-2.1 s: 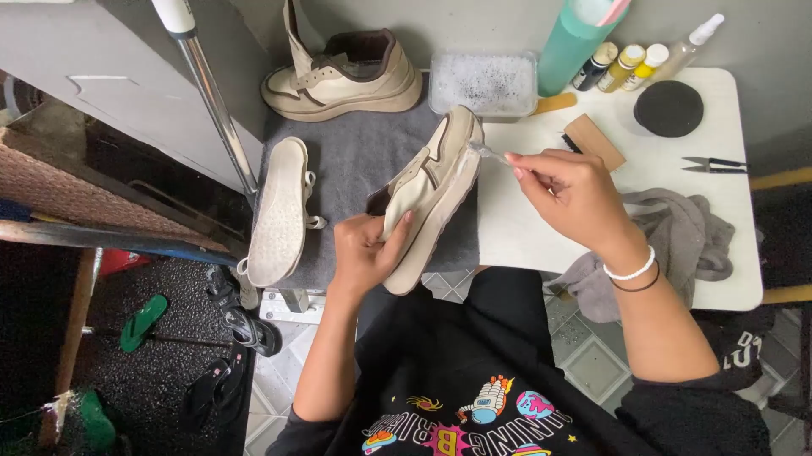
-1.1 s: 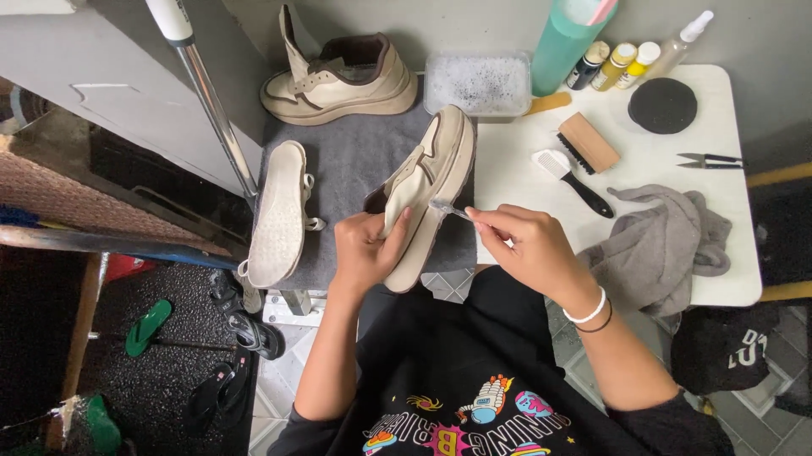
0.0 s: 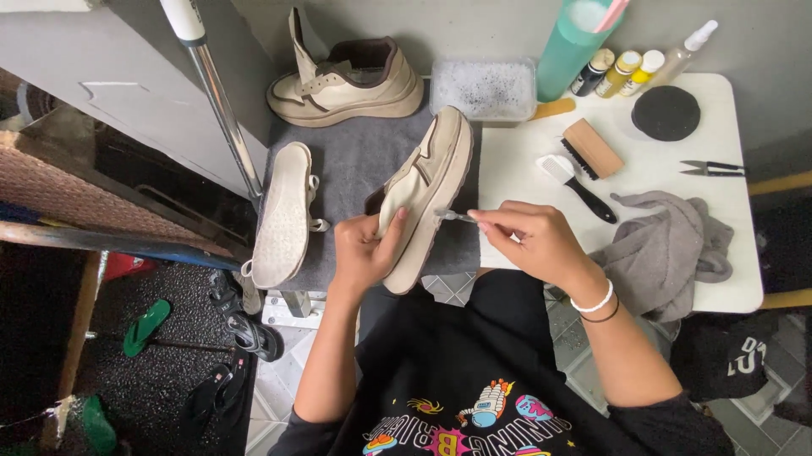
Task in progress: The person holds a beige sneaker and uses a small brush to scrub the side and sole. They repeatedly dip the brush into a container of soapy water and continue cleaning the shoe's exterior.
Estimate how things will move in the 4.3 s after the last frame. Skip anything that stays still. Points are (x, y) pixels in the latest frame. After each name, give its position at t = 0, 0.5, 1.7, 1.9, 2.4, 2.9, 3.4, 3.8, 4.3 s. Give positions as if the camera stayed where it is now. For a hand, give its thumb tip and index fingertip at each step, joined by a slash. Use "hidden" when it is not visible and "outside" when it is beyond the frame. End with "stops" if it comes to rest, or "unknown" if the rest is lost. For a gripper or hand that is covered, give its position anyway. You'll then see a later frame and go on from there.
small gray and white toothbrush: (475, 220) (503, 168) (490, 193) (492, 190) (477, 214) (475, 224) (478, 209) (475, 216) (470, 228)
right hand: (485, 223)/(471, 215) (515, 176)/(503, 168) (500, 202)/(487, 193) (500, 201)/(486, 191) (489, 217)/(473, 209) (482, 228)/(468, 219) (487, 215)/(473, 203) (483, 223)/(467, 212) (480, 230)/(464, 223)

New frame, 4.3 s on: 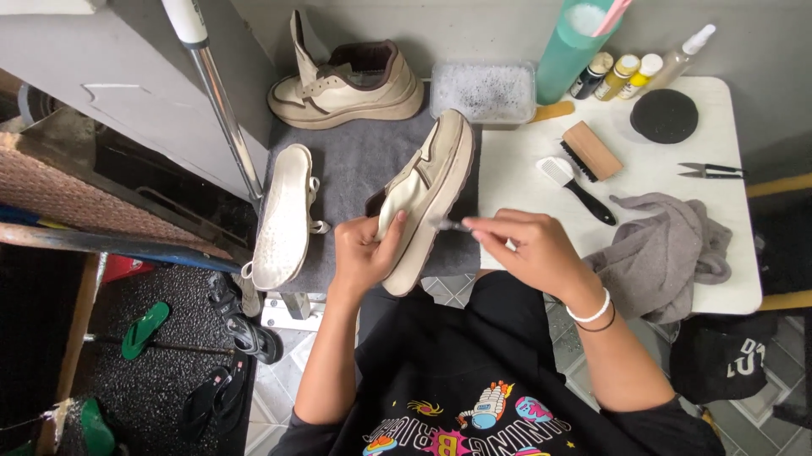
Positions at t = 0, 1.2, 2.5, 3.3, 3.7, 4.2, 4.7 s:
small gray and white toothbrush: (471, 229) (504, 177) (510, 159) (514, 147) (514, 149) (511, 162) (514, 146)
right hand: (481, 232)/(465, 224) (515, 187)/(499, 177) (521, 169)/(506, 160) (525, 158)/(511, 150) (529, 158)/(515, 150) (529, 171)/(511, 163) (533, 158)/(518, 149)

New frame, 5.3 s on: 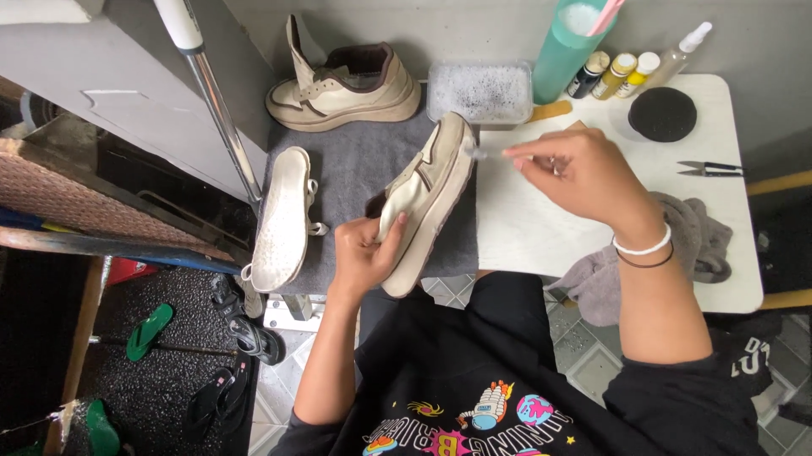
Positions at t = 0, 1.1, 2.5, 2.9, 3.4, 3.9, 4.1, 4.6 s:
beige sneaker: (424, 201) (430, 199) (445, 188) (444, 189) (442, 188) (443, 182) (446, 176) (439, 179)
small gray and white toothbrush: (506, 155) (495, 200) (545, 134) (534, 126) (524, 156) (498, 197) (487, 215) (503, 193)
left hand: (400, 216)/(384, 255) (403, 213)/(389, 255) (416, 206)/(398, 251) (418, 211)/(386, 251) (420, 207)/(403, 247) (423, 203)/(408, 243) (425, 198)/(409, 241) (412, 192)/(399, 237)
right hand: (526, 167)/(509, 155) (503, 211)/(489, 199) (557, 146)/(544, 131) (549, 135)/(537, 124) (536, 162)/(521, 151) (510, 201)/(495, 194) (495, 220)/(482, 214) (509, 202)/(496, 189)

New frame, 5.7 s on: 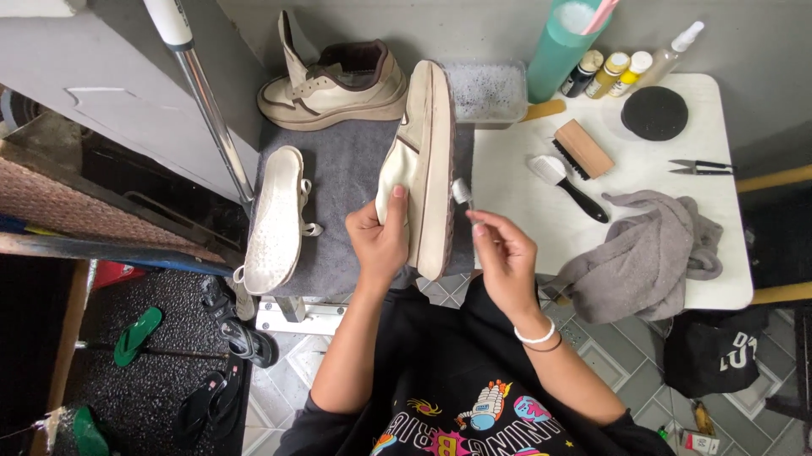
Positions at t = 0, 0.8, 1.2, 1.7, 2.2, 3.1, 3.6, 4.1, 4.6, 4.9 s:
beige sneaker: (420, 168) (420, 163) (423, 163) (420, 160) (422, 175) (423, 192) stops
small gray and white toothbrush: (472, 214) (466, 220) (482, 200) (477, 210) (484, 212) (508, 147) (495, 148) (496, 157) (486, 181) (469, 241)
right hand: (479, 229)/(468, 214) (471, 237)/(459, 220) (490, 211)/(482, 195) (484, 222)/(474, 211) (493, 218)/(480, 211) (512, 167)/(511, 149) (498, 160)/(496, 145) (499, 173)/(496, 160) (492, 191)/(483, 185) (476, 244)/(463, 239)

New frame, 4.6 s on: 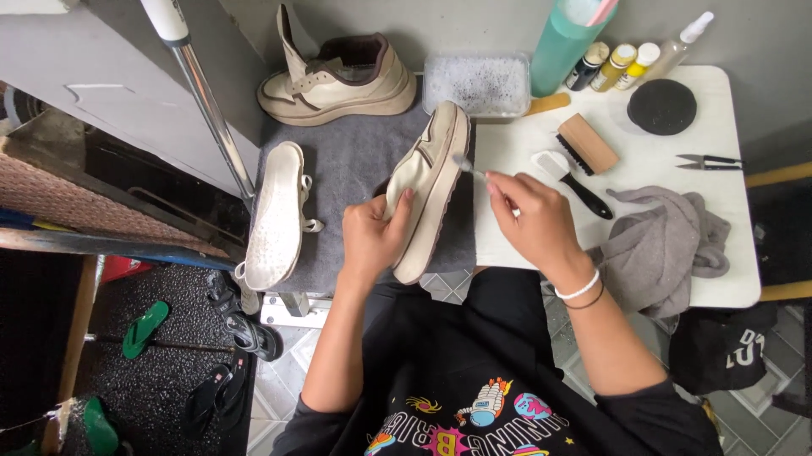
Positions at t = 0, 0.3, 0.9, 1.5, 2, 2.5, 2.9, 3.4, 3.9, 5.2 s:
small gray and white toothbrush: (487, 179) (469, 240) (492, 193) (505, 168) (491, 158) (491, 149) (503, 120) (478, 133) (476, 148) (472, 179)
right hand: (494, 188)/(485, 182) (476, 243)/(463, 238) (498, 207)/(486, 199) (514, 181)/(503, 172) (500, 165)/(488, 161) (500, 156)/(491, 153) (509, 121)/(497, 118) (485, 139)/(479, 137) (481, 159)/(473, 153) (468, 197)/(461, 187)

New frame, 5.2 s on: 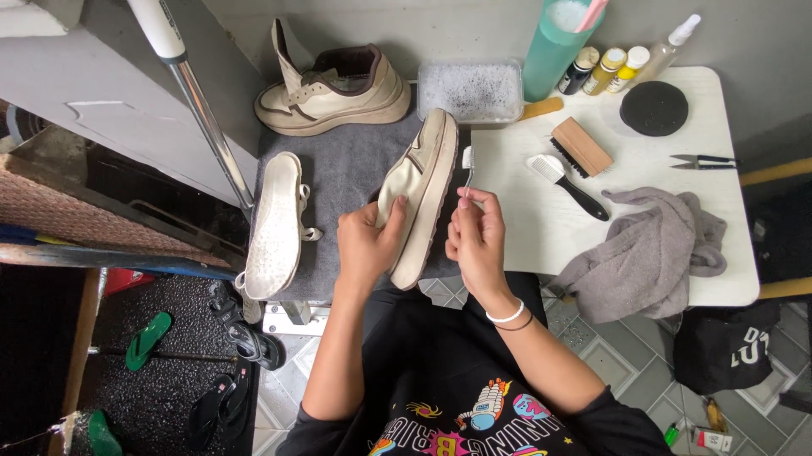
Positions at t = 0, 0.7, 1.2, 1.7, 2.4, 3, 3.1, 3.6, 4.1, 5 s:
beige sneaker: (419, 196) (418, 197) (419, 197) (419, 196) (421, 197) (422, 197) (424, 197) (421, 197) (418, 201) (419, 214)
small gray and white toothbrush: (467, 185) (475, 161) (489, 127) (485, 155) (487, 155) (483, 157) (486, 167) (506, 93) (518, 91) (489, 186)
left hand: (397, 201)/(383, 241) (399, 201)/(383, 240) (403, 200)/(381, 241) (401, 199)/(383, 240) (405, 201)/(386, 241) (404, 200)/(387, 241) (406, 200)/(387, 241) (410, 202)/(372, 239) (404, 206)/(364, 241) (401, 222)/(379, 261)
right hand: (464, 202)/(456, 193) (479, 171)/(470, 168) (496, 132)/(488, 127) (495, 164)/(488, 163) (498, 165)/(496, 170) (497, 166)/(491, 167) (503, 176)/(497, 174) (519, 92)/(533, 117) (523, 95)/(517, 89) (499, 195)/(490, 192)

